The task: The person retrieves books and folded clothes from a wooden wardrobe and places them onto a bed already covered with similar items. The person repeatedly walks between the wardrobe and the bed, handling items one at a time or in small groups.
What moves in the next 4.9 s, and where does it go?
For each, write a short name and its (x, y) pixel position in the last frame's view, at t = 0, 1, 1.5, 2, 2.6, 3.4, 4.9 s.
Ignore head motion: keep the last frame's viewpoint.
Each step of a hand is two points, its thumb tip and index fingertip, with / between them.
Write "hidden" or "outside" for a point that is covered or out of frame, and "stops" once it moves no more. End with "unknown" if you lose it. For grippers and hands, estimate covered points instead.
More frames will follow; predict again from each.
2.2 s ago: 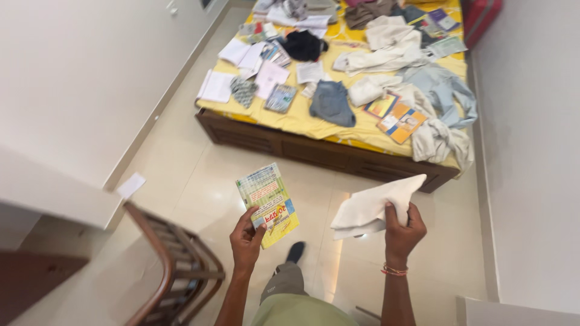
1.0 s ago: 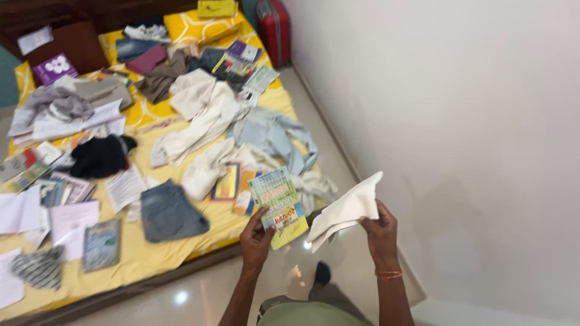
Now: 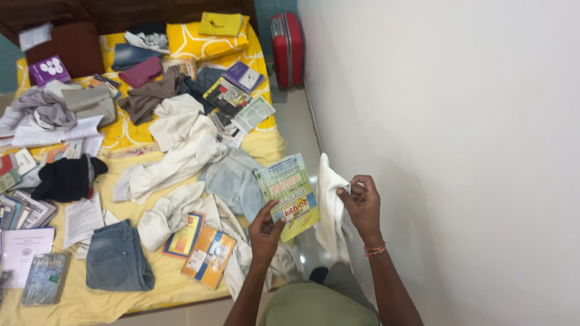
green and yellow booklet: (288, 197) (263, 98) (235, 65) (215, 53) (194, 59) (207, 80) (211, 114)
folded white cloth: (332, 206) (294, 62) (259, 22) (227, 20) (197, 40) (208, 75) (200, 88)
left hand: (284, 219)/(276, 199) (266, 93)/(255, 82) (239, 52)/(226, 45) (216, 34)/(202, 29) (200, 37)/(186, 33) (203, 59)/(189, 56) (229, 111)/(217, 118)
right hand: (338, 189)/(349, 183) (296, 36)/(296, 32) (263, 1)/outside outside (185, 18)/(184, 16) (196, 62)/(195, 61) (203, 38)/(193, 48)

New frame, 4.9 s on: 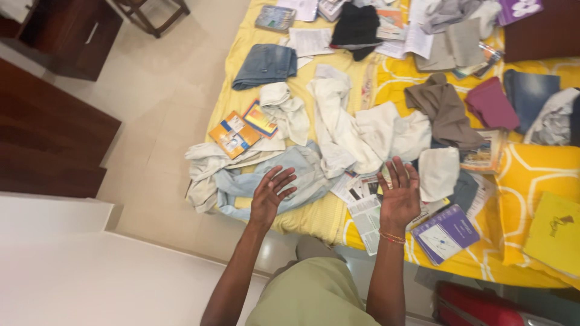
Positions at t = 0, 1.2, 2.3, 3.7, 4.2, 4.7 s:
left hand: (271, 183)/(280, 167) (117, 113)/(142, 104) (54, 18)/(76, 14) outside outside outside
right hand: (416, 184)/(409, 166) (237, 137)/(245, 119) (144, 38)/(158, 27) outside outside outside

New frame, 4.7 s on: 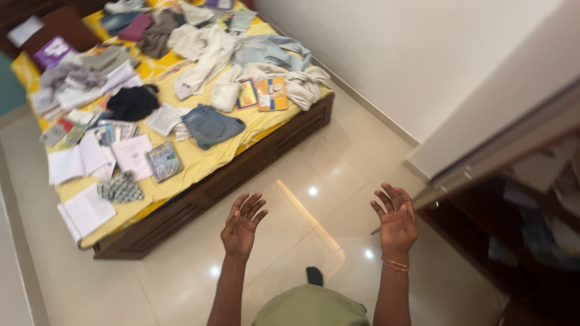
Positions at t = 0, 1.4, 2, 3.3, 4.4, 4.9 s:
orange chemistry textbook: hidden (551, 157) (551, 157) (527, 151) (553, 192) (446, 244)
blue and orange book: hidden outside outside outside outside (522, 208)
left hand: (236, 213)/(246, 195) (458, 240)/(469, 236) (543, 221)/(544, 203) (543, 168)/(539, 149) (535, 207)/(528, 192) (434, 269)/(419, 254)
right hand: (403, 205)/(397, 188) outside outside outside outside (525, 238)/(526, 226)

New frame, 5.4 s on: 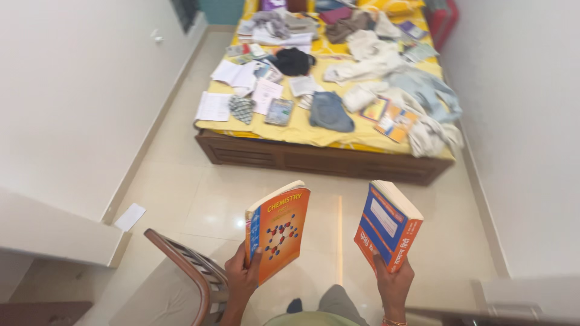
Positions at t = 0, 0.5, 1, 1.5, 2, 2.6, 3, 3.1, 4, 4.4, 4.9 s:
orange chemistry textbook: (279, 232) (220, 164) (161, 127) (93, 86) (96, 46) (113, 12) outside outside outside outside (257, 5)
blue and orange book: (388, 226) (309, 135) (235, 87) (176, 66) (172, 39) (176, 8) outside outside outside outside (264, 10)
left hand: (258, 248)/(254, 238) (208, 178)/(202, 172) (152, 138)/(148, 139) (82, 94)/(79, 94) (83, 50)/(81, 49) (102, 11)/(102, 12) outside outside outside outside outside/(259, 1)
right hand: (377, 252)/(383, 248) (305, 154)/(311, 150) (234, 100)/(240, 100) (172, 76)/(180, 76) (165, 46)/(172, 47) (168, 11)/(175, 13) outside outside outside outside (258, 8)/(261, 10)

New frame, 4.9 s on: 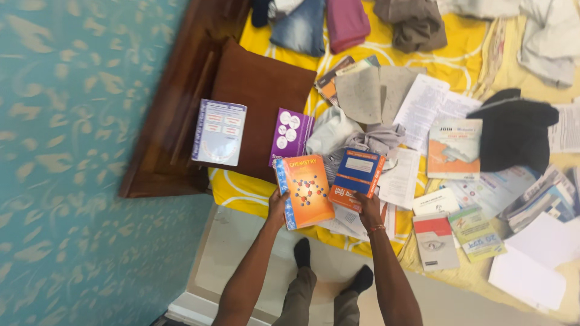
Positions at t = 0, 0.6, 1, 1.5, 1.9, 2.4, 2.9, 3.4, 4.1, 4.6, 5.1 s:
left hand: (290, 189)/(291, 183) (283, 194)/(276, 181) (287, 196)/(287, 181) (343, 192)/(377, 148) (527, 256)/(573, 196) outside outside outside unknown
right hand: (354, 192)/(356, 185) (358, 206)/(368, 199) (392, 207)/(400, 194) outside outside outside unknown

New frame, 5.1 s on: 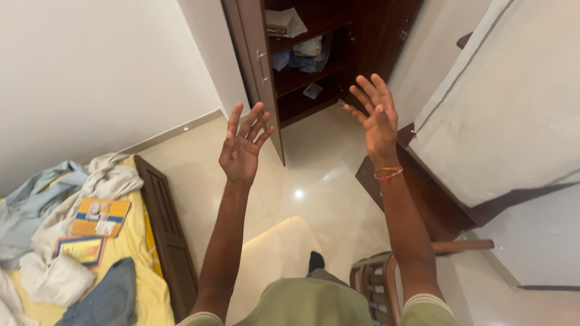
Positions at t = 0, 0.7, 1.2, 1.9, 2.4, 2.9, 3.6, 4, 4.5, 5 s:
IKEA catalogue: (275, 29) (275, 29) (275, 29) (275, 29) (275, 29) (268, 18) (264, 34) (260, 32) (266, 8) (296, 4)
beige coverless book: (280, 18) (280, 18) (280, 18) (280, 18) (280, 18) (272, 16) (276, 16) (274, 11) outside outside
left hand: (229, 133)/(240, 103) outside outside outside (260, 0)/(253, 4) outside (272, 15)/(259, 22) (266, 18)/(258, 18) outside outside
right hand: (378, 107)/(374, 77) outside outside outside outside (280, 10)/(274, 1) (281, 8)/(278, 9) (283, 1)/outside outside outside

